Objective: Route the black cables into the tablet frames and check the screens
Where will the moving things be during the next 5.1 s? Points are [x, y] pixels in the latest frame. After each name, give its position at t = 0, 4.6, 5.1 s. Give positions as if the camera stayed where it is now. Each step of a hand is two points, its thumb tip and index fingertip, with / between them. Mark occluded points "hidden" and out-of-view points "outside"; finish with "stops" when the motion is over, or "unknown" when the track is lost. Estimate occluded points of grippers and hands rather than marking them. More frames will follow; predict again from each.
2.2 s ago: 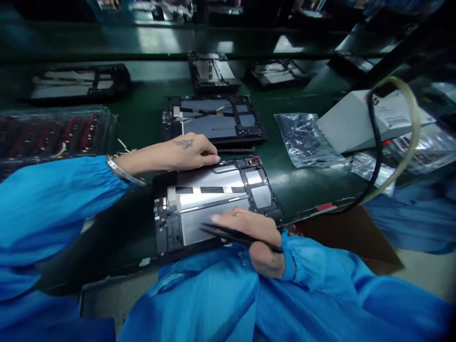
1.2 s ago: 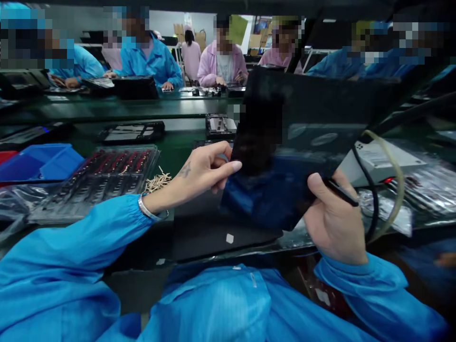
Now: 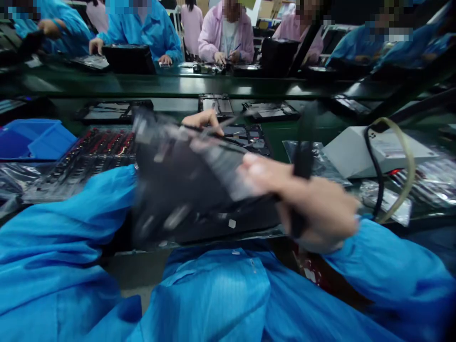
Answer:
black tweezers: [303, 166] [362, 186] [360, 185]
right hand: [268, 192]/[253, 173] [348, 181]/[341, 180] [348, 182]/[342, 181]

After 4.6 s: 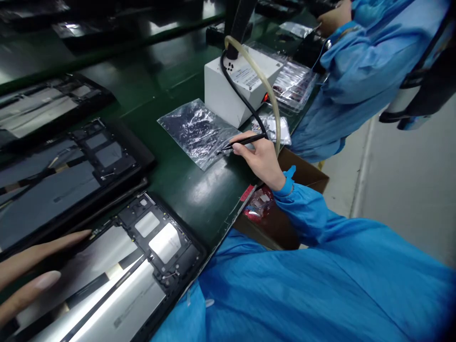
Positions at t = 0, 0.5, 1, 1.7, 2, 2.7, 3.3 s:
black tweezers: [246, 141] [243, 143] [440, 184] hidden hidden [61, 244] [59, 245]
right hand: [233, 143]/[230, 142] [233, 146]/[229, 146] [422, 172]/[424, 164] unknown

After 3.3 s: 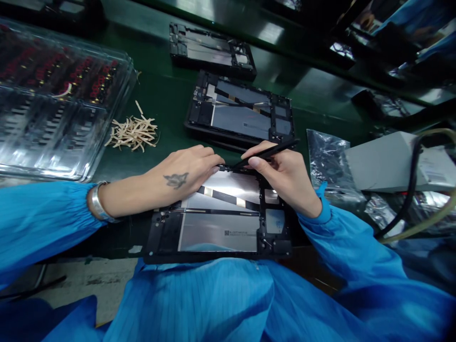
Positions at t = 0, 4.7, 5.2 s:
left hand: [216, 169]/[220, 170] outside outside

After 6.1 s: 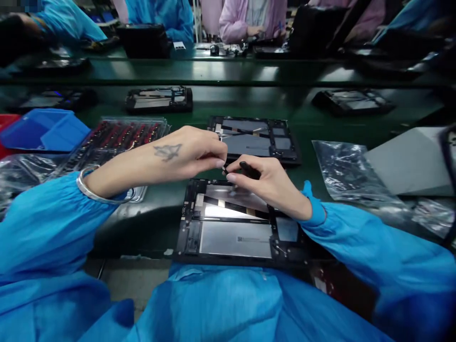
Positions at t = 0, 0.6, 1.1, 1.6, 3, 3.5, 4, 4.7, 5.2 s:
black tweezers: [246, 170] [252, 169] [252, 166] [250, 166] [268, 164] [265, 169] [262, 174] [260, 175] [278, 185]
thin black flex cable: [224, 169] [233, 163] [236, 178] [233, 179] [245, 178] [230, 188] [216, 198] [232, 175] [245, 185]
left hand: [222, 160]/[218, 168] [224, 160]/[220, 161] [180, 145]/[179, 148] [182, 155]/[192, 155] [244, 156]/[237, 163] [131, 259]/[138, 253] [166, 244]/[171, 229] [234, 165]/[227, 172] [218, 180]/[218, 180]
right hand: [226, 175]/[226, 175] [234, 168]/[230, 170] [231, 169]/[230, 172] [229, 169]/[231, 172] [245, 165]/[247, 174] unknown

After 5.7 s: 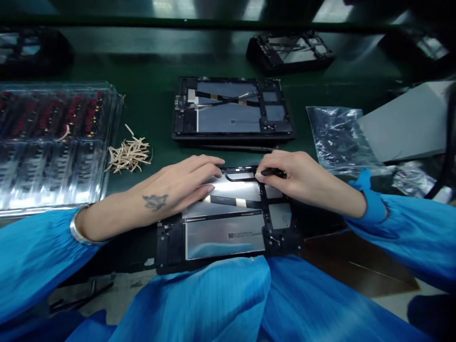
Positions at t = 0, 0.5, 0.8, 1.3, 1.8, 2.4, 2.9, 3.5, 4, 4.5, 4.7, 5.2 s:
black tablet with open back: [228, 217] [228, 217] [228, 217] [228, 217] [228, 217] [228, 217] [225, 212] [248, 210] hidden [288, 178] [287, 178] [237, 168]
black tweezers: [272, 173] [272, 173] [272, 173] [277, 169] [270, 173] [268, 173] [276, 289] [317, 243] outside [381, 195] [383, 194] hidden
thin black flex cable: [237, 175] [239, 175] [238, 175] [241, 174] [240, 173] [242, 173] [242, 172] [263, 147] hidden hidden hidden hidden
left hand: [212, 188]/[220, 179] [204, 187]/[220, 183] [206, 187]/[216, 185] [208, 189]/[227, 183] [207, 190]/[229, 181] [220, 184]/[243, 177] [238, 166]/[231, 170] [252, 147]/[259, 126] unknown
right hand: [258, 175]/[259, 182] [259, 175]/[258, 181] [257, 176]/[259, 182] [258, 172]/[261, 178] [259, 175]/[262, 179] [259, 171]/[262, 174] [299, 304]/[228, 254] [281, 248]/[264, 265] [438, 176]/[448, 158] [337, 166]/[321, 148] [337, 167]/[318, 148] unknown

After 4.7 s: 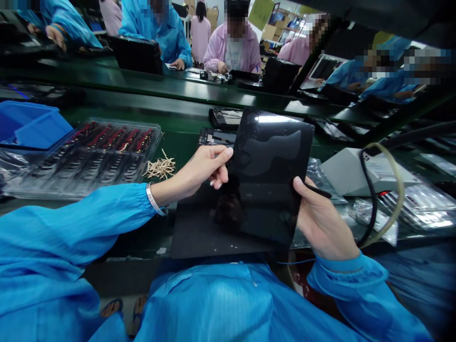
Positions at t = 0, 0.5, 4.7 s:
black tablet with open back: [268, 179] [245, 163] hidden
black tweezers: [318, 191] [328, 204] [356, 201]
left hand: [238, 149]/[225, 166] [241, 165]/[234, 156] unknown
right hand: [294, 177]/[284, 168] [282, 211]/[288, 187] [345, 194]/[337, 196]

